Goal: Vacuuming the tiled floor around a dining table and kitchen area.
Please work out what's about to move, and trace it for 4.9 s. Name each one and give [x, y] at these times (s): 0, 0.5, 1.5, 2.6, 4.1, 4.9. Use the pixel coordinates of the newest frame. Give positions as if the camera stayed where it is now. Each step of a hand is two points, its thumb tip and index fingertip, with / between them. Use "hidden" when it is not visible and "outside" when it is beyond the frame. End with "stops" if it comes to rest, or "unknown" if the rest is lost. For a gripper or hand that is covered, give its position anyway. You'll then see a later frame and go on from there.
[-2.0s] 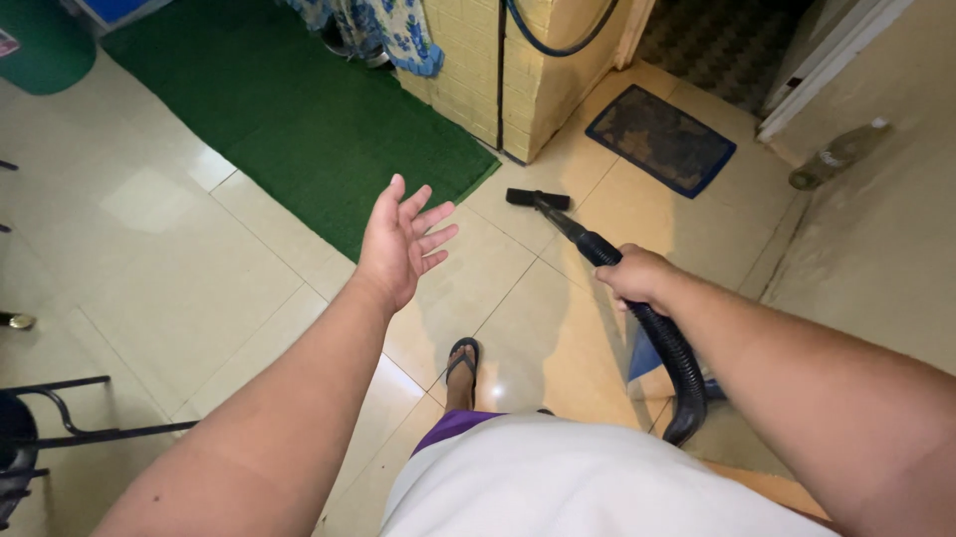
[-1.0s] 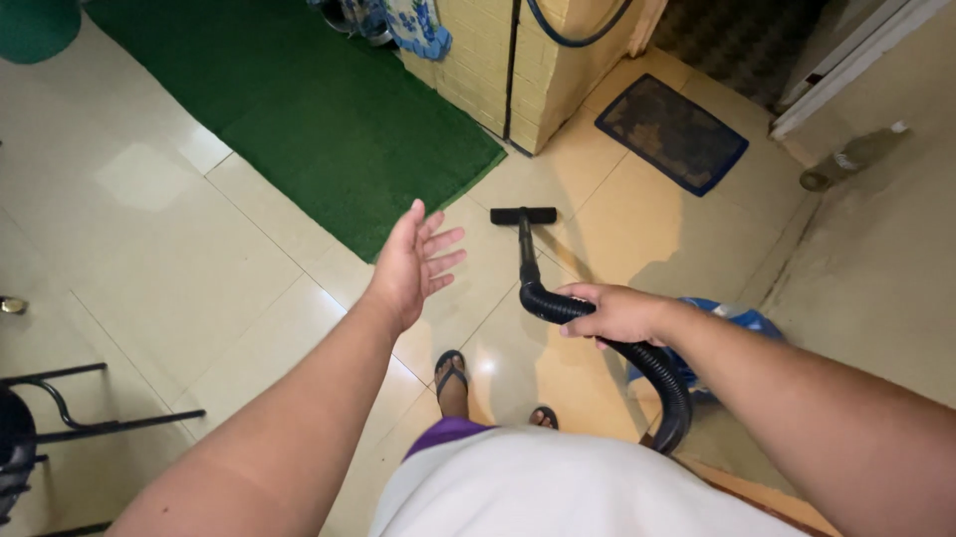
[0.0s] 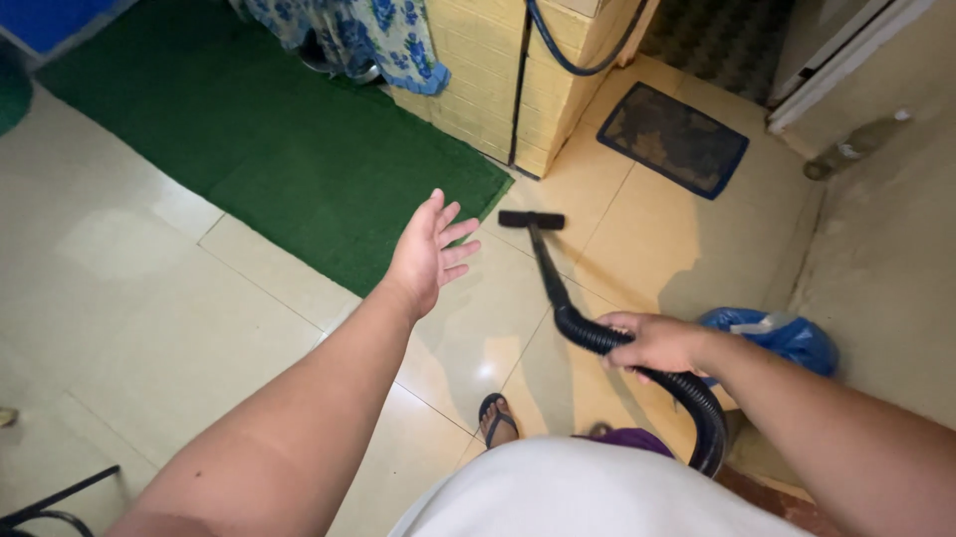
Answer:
black vacuum cleaner wand and hose: [565, 313] [627, 264] [690, 250] [736, 218] [701, 203] [651, 229]
left hand: [438, 194]/[456, 205] [458, 178]/[477, 190] [464, 177]/[482, 194] [520, 137]/[532, 157] [538, 143]/[545, 165] [472, 204]/[483, 221]
right hand: [606, 364]/[590, 329] [639, 299]/[660, 286] [704, 283]/[729, 284] [752, 247]/[777, 249] [714, 230]/[732, 203] [661, 262]/[665, 231]

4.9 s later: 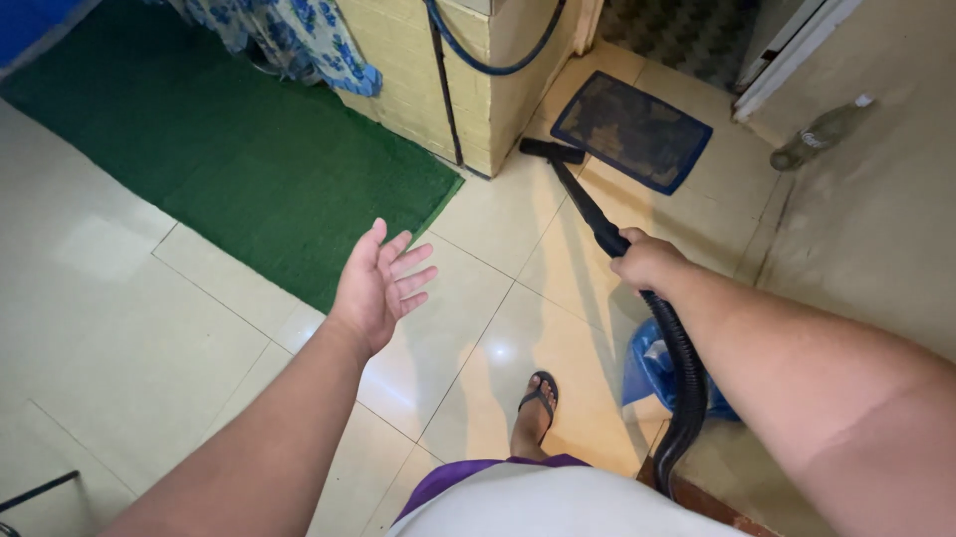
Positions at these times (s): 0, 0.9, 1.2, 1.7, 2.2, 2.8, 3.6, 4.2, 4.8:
black vacuum cleaner wand and hose: [605, 231] [448, 327] [414, 355] [366, 332] [311, 347] [295, 395] [93, 390] outside outside
left hand: [379, 222]/[410, 235] [166, 370]/[237, 349] [135, 418]/[210, 386] outside/[105, 511] outside/[35, 518] outside/[43, 458] outside outside outside
right hand: [614, 266]/[621, 233] [452, 360]/[459, 318] [420, 389]/[424, 340] [371, 375]/[393, 319] [324, 374]/[334, 360] [303, 440]/[313, 384] [103, 422]/[104, 366] outside outside

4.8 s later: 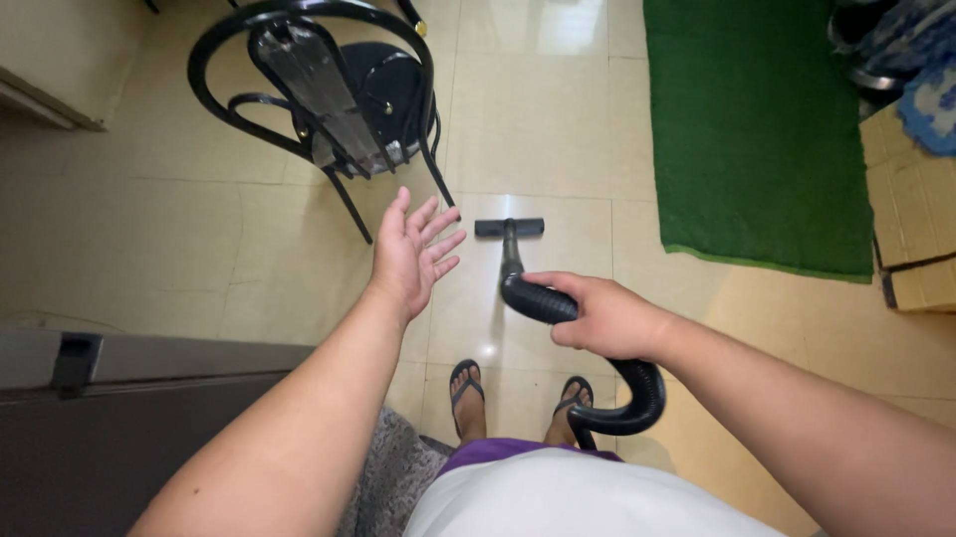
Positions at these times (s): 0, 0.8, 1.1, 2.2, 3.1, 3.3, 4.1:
black vacuum cleaner wand and hose: [515, 288] [534, 210] [539, 214] [583, 216] [599, 184] [601, 176] [628, 132]
black metal chair with round seat: [341, 107] [372, 131] [372, 143] [357, 143] [357, 55] [350, 12] outside
left hand: [403, 192]/[436, 200] [362, 113]/[319, 61] [368, 108]/[332, 54] [313, 117]/[311, 96] [320, 11]/outside outside outside
right hand: [561, 338]/[524, 282] [531, 235]/[556, 239] [538, 238]/[558, 239] [577, 240]/[592, 241] [594, 211]/[608, 219] [595, 200]/[607, 211] [619, 147]/[637, 168]

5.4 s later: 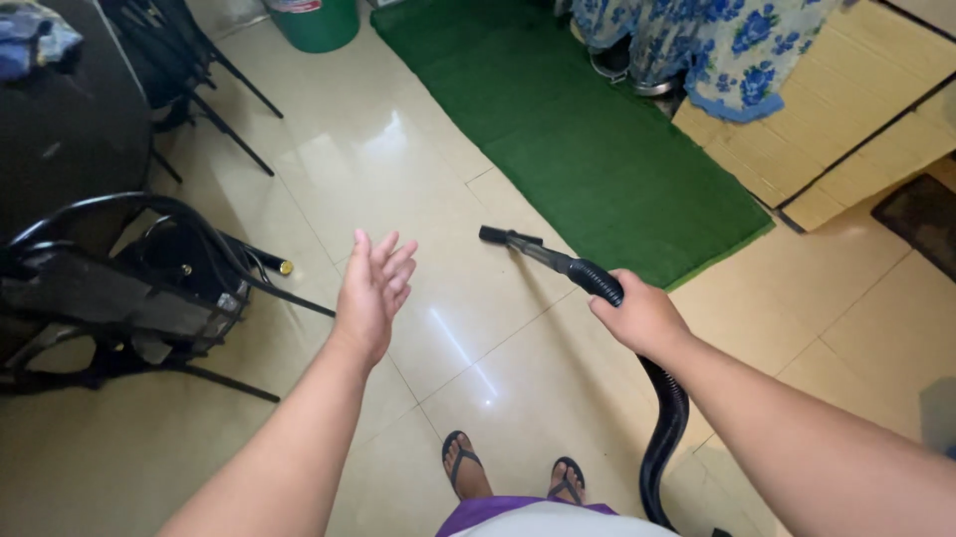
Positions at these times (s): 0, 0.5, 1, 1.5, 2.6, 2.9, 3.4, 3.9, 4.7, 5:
black vacuum cleaner wand and hose: [584, 273] [600, 267] [635, 253] [671, 270] [615, 328] [641, 340] [627, 317] [704, 342] [771, 357] [687, 338]
left hand: [356, 235]/[394, 234] [360, 262]/[396, 250] [380, 271]/[411, 252] [326, 266]/[372, 233] [345, 321]/[379, 300] [350, 319]/[386, 300] [476, 219]/[503, 217] [694, 141]/[707, 176] [870, 207]/[879, 265] [770, 169]/[777, 214]
right hand: [591, 301]/[610, 280] [610, 290]/[621, 270] [650, 275]/[659, 232] [691, 296]/[699, 252] [643, 347]/[630, 330] [676, 360]/[658, 342] [639, 354]/[639, 306] [716, 387]/[735, 353] [771, 402]/[805, 378] [691, 386]/[702, 366]

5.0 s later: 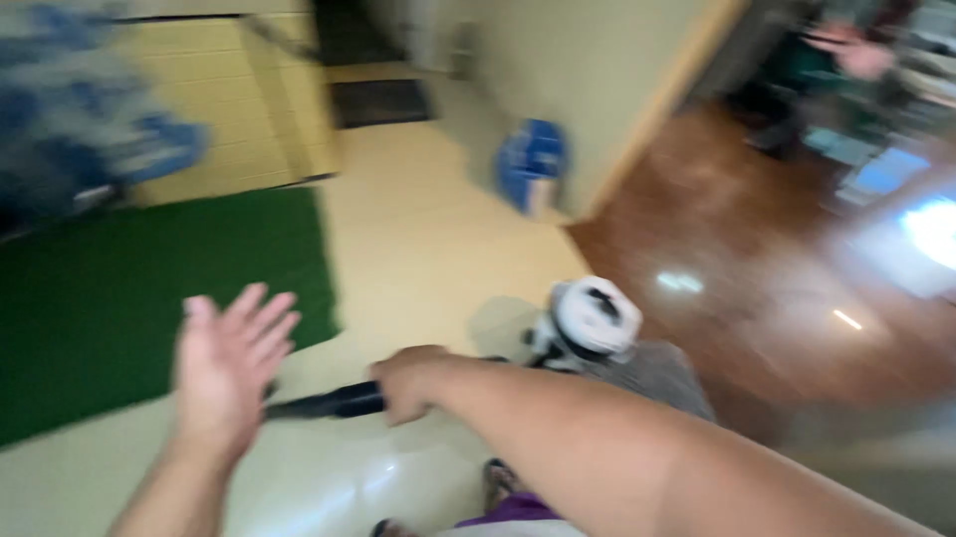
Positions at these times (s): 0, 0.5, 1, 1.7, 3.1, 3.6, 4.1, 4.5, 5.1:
black vacuum cleaner wand and hose: [351, 400] [268, 433] [190, 524] [154, 375] [280, 354] outside outside outside outside
left hand: [191, 299]/[259, 288] outside outside outside outside outside outside outside outside
right hand: [395, 419]/[383, 392] [274, 453]/[305, 441] [212, 536]/[221, 510] [177, 371]/[164, 352] [308, 350]/[317, 335] outside/[200, 519] outside outside outside

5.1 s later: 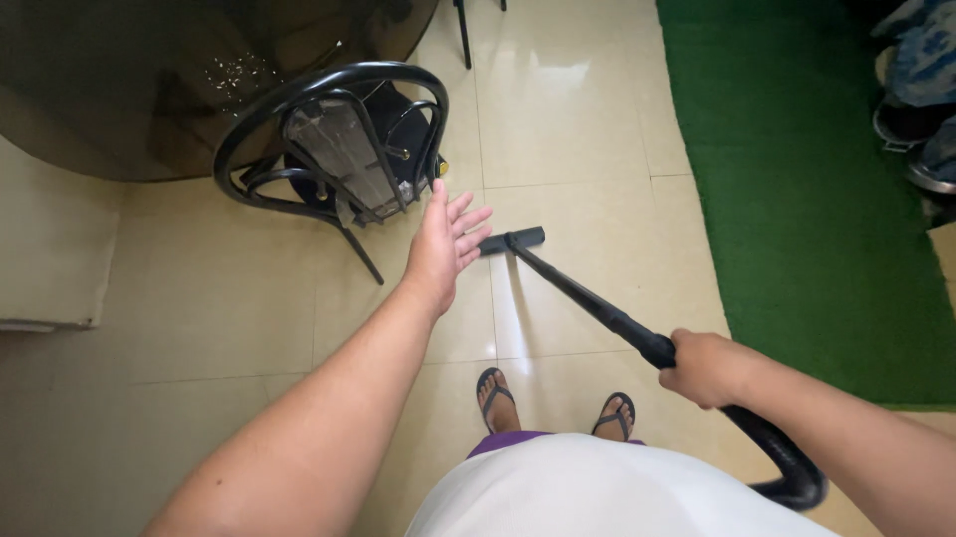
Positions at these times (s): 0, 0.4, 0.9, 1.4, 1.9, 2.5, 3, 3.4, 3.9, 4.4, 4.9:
black vacuum cleaner wand and hose: [651, 346] [610, 309] [581, 412] [568, 461] [618, 380] [660, 322] [623, 248] [609, 189] [582, 103] [549, 110] [534, 83]
left hand: [439, 184]/[470, 194] [436, 218]/[471, 214] [424, 370]/[455, 342] [414, 443]/[445, 397] [432, 423]/[458, 382] [470, 294]/[492, 274] [457, 152]/[484, 165] [453, 81]/[482, 105] [467, 57]/[477, 80] [454, 35]/[457, 62] [431, 7]/[443, 37]
right hand: [667, 377]/[680, 366] [607, 332]/[633, 328] [604, 447]/[587, 404] [596, 495]/[571, 440] [630, 416]/[636, 382] [673, 356]/[684, 323] [639, 283]/[652, 249] [620, 220]/[631, 189] [597, 127]/[600, 108] [575, 129]/[557, 112] [550, 101]/[545, 87]

